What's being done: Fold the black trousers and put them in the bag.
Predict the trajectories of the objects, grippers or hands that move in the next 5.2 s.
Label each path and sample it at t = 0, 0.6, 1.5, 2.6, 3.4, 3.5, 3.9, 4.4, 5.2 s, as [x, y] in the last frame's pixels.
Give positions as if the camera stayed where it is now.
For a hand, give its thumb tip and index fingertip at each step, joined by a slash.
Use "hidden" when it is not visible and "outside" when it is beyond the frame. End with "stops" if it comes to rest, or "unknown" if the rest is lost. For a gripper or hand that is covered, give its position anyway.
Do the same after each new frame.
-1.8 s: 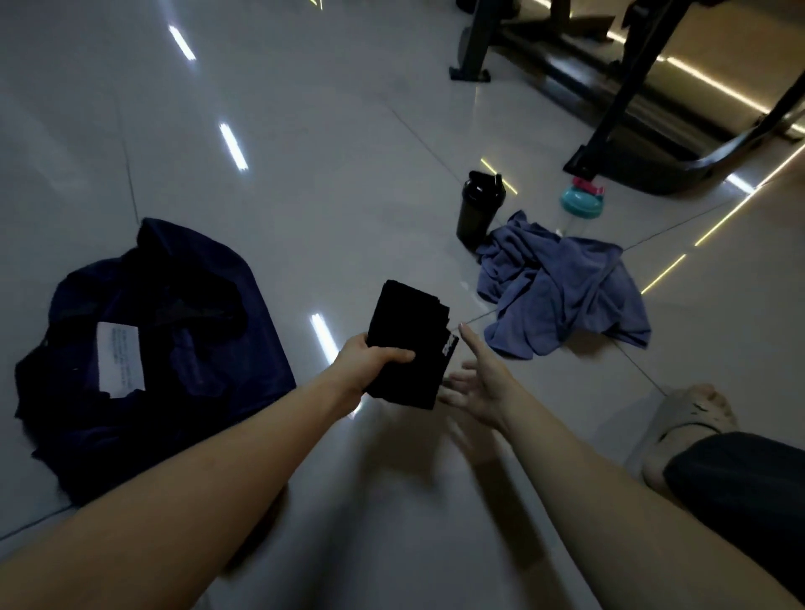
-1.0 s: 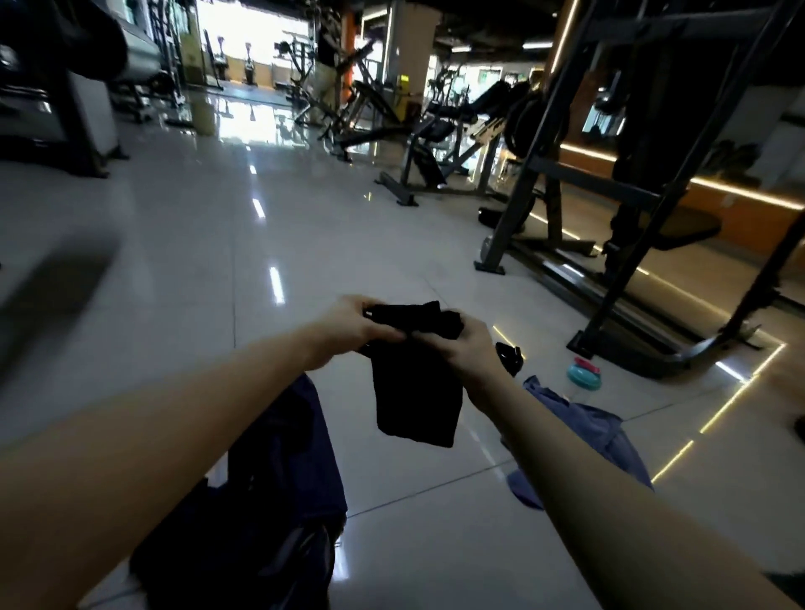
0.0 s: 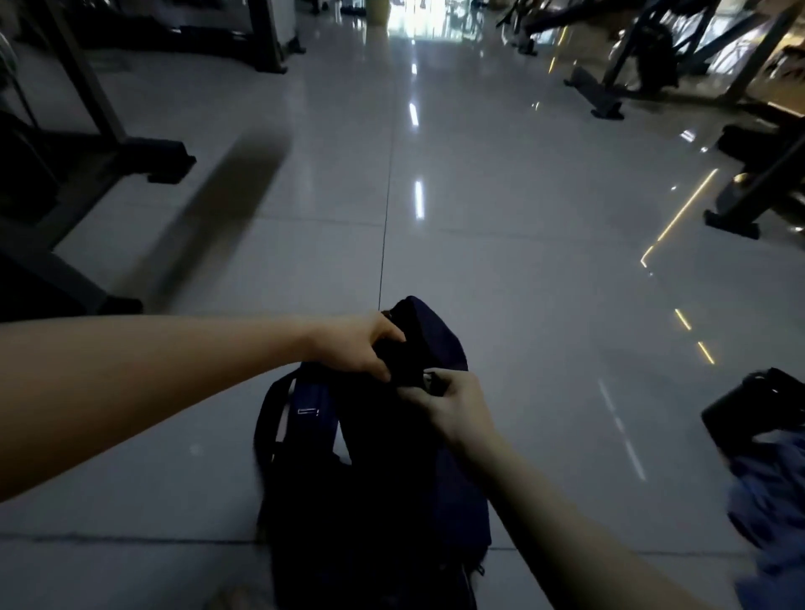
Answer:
black folded trousers: [390, 409] [344, 367] [382, 367] [421, 439] [429, 462] [432, 464] [422, 459] [425, 460] hidden
navy duffel bag: [371, 484] [378, 469] [377, 471] [387, 481] [390, 477] [388, 478] [383, 471] stops
left hand: [389, 375]/[398, 364] [335, 347]/[343, 339] [364, 338]/[371, 331] [422, 435]/[430, 427] [422, 444]/[430, 429] [430, 447]/[426, 415] [428, 479]/[424, 435] [431, 484]/[429, 438] [434, 529]/[433, 492]
right hand: [400, 391]/[412, 401] [437, 404]/[443, 405] [484, 400]/[487, 381] [492, 503]/[497, 520] [496, 516]/[502, 535] [499, 515]/[502, 533] [490, 517]/[495, 535] [504, 541]/[496, 542] [473, 599]/[486, 597]

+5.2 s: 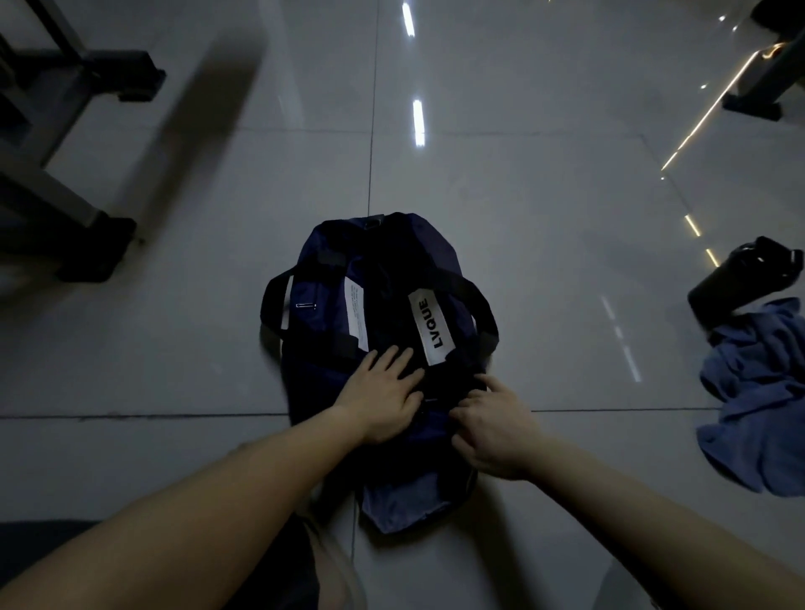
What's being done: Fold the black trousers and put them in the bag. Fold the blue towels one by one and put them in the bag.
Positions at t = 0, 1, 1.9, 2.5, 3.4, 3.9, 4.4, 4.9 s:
navy duffel bag: [381, 365] [372, 351] [376, 356] [410, 321] [571, 285] stops
left hand: [421, 389]/[422, 364] [301, 330]/[298, 349] [360, 363]/[330, 334] [370, 314]/[356, 291] [708, 326]/[678, 284] [749, 441]/[740, 427] [727, 417]/[721, 411] outside
right hand: [453, 433]/[466, 435] [410, 339]/[434, 366] [385, 368]/[406, 343] [472, 347]/[478, 352] [792, 351]/[804, 379] [778, 471]/[775, 459] [796, 511]/[799, 514] outside

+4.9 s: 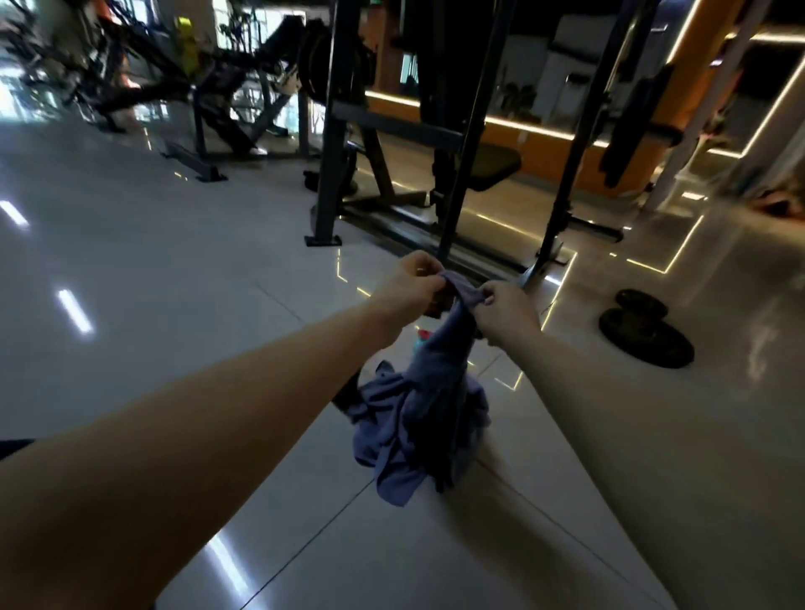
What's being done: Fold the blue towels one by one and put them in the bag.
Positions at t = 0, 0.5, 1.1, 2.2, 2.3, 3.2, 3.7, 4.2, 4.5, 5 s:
blue towel: [434, 377] [425, 338] [262, 368] [312, 332] [306, 335] [274, 295] [248, 375] [263, 292] [244, 253] [246, 398]
left hand: [442, 282]/[445, 279] [345, 194]/[355, 189] [200, 149]/[211, 145] [157, 157]/[158, 165] [149, 154]/[149, 165] [16, 64]/[39, 67] [42, 110]/[31, 112] [19, 74]/[27, 72] outside outside
right hand: [471, 304]/[468, 307] [397, 240]/[404, 242] [311, 155]/[308, 188] [446, 153]/[433, 159] [444, 165]/[433, 163] [402, 59]/[378, 59] [394, 147]/[390, 150] [397, 139]/[394, 135] [406, 117]/[400, 115] [391, 237]/[380, 235]

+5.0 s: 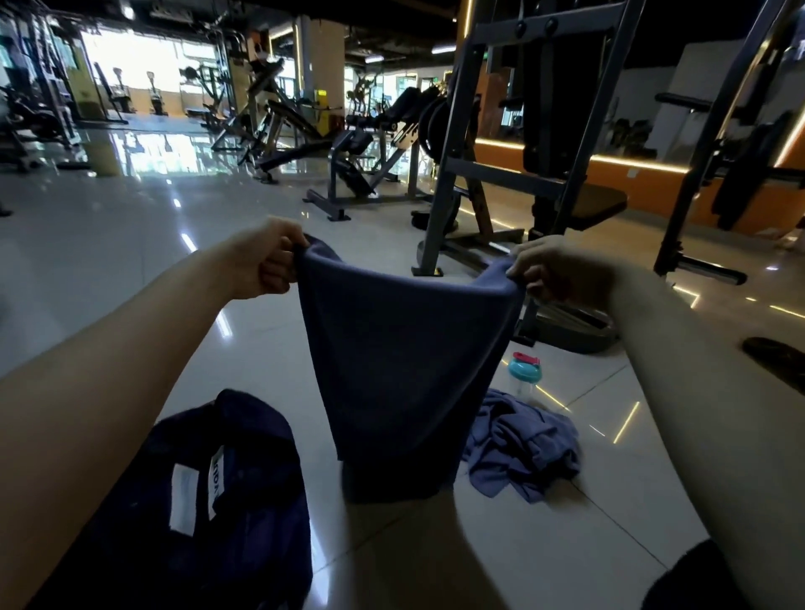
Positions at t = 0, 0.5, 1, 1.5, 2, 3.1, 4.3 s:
blue towel: [402, 371] [404, 504] [411, 579] [406, 565] [403, 559] [412, 453] [416, 342]
left hand: [302, 251]/[280, 245] [298, 414]/[290, 415] [319, 542]/[319, 552] [339, 483]/[347, 481] [346, 476]/[344, 478] [349, 402]/[345, 397] [323, 266]/[319, 265]
right hand: [508, 273]/[500, 272] [503, 425]/[498, 418] [488, 547]/[491, 545] [477, 483]/[476, 484] [466, 485]/[464, 486] [494, 417]/[498, 411] [515, 289]/[510, 289]

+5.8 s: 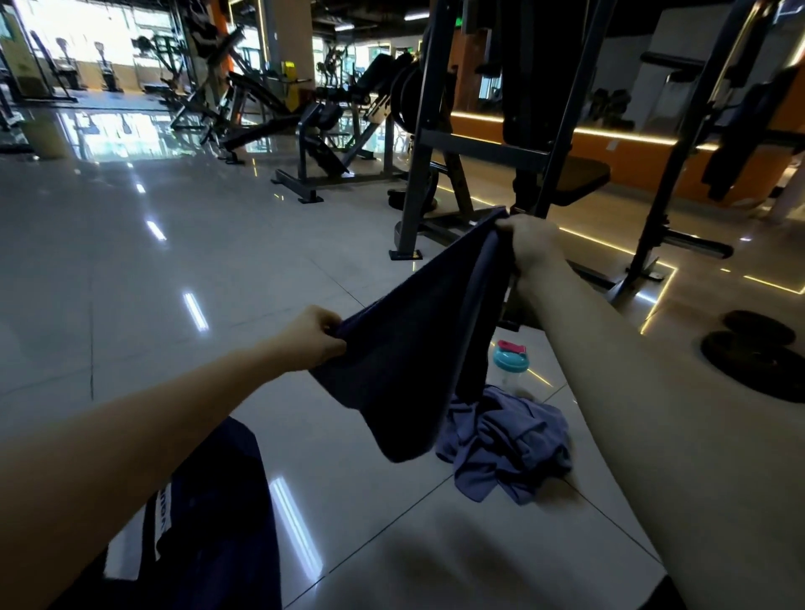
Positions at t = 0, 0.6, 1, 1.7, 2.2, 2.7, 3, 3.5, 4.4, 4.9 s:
blue towel: [421, 346] [405, 377] [391, 337] [382, 429] [396, 487] [394, 553] [394, 556] [392, 561] [383, 589] [376, 592]
left hand: [338, 348]/[344, 348] [288, 295]/[290, 299] [274, 292]/[278, 295] [268, 362]/[272, 362] [242, 450]/[251, 453] [283, 453]/[276, 439] [322, 579]/[321, 578] outside [377, 546]/[393, 580] [373, 571]/[364, 580]
right hand: [497, 223]/[489, 221] [501, 290]/[500, 290] [495, 293]/[496, 294] [491, 357]/[486, 355] [508, 431]/[501, 419] [481, 454]/[485, 455] [468, 561]/[475, 560] outside outside outside

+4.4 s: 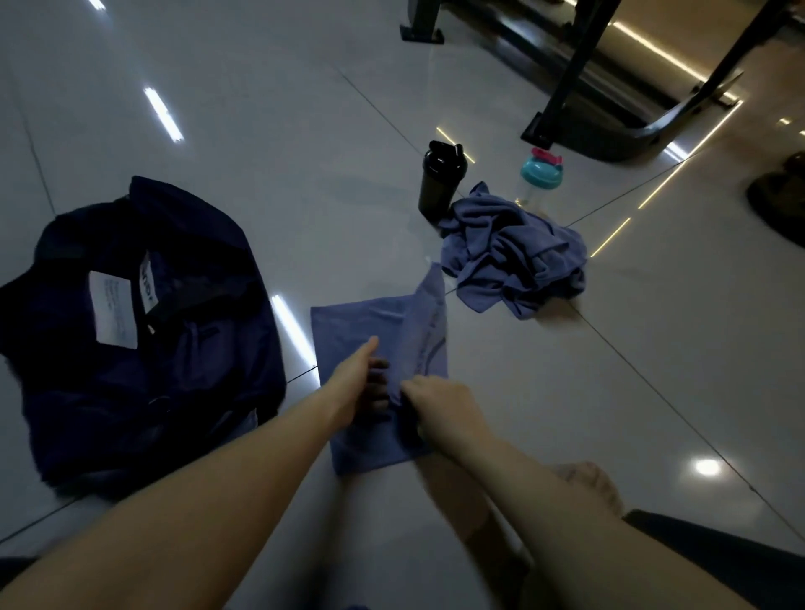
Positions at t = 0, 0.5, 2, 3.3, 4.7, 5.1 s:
blue towel: [384, 375] [376, 377] [363, 380] [391, 381] [394, 419] [392, 402]
left hand: [380, 340]/[393, 369] [374, 361]/[364, 368] [326, 321]/[327, 318] [329, 331]/[329, 328] [342, 448]/[342, 431] [345, 381]/[345, 371]
right hand: [422, 413]/[415, 404] [409, 454]/[395, 441] [366, 419]/[381, 427] [378, 316]/[392, 302] [449, 449]/[442, 437] [442, 391]/[438, 389]

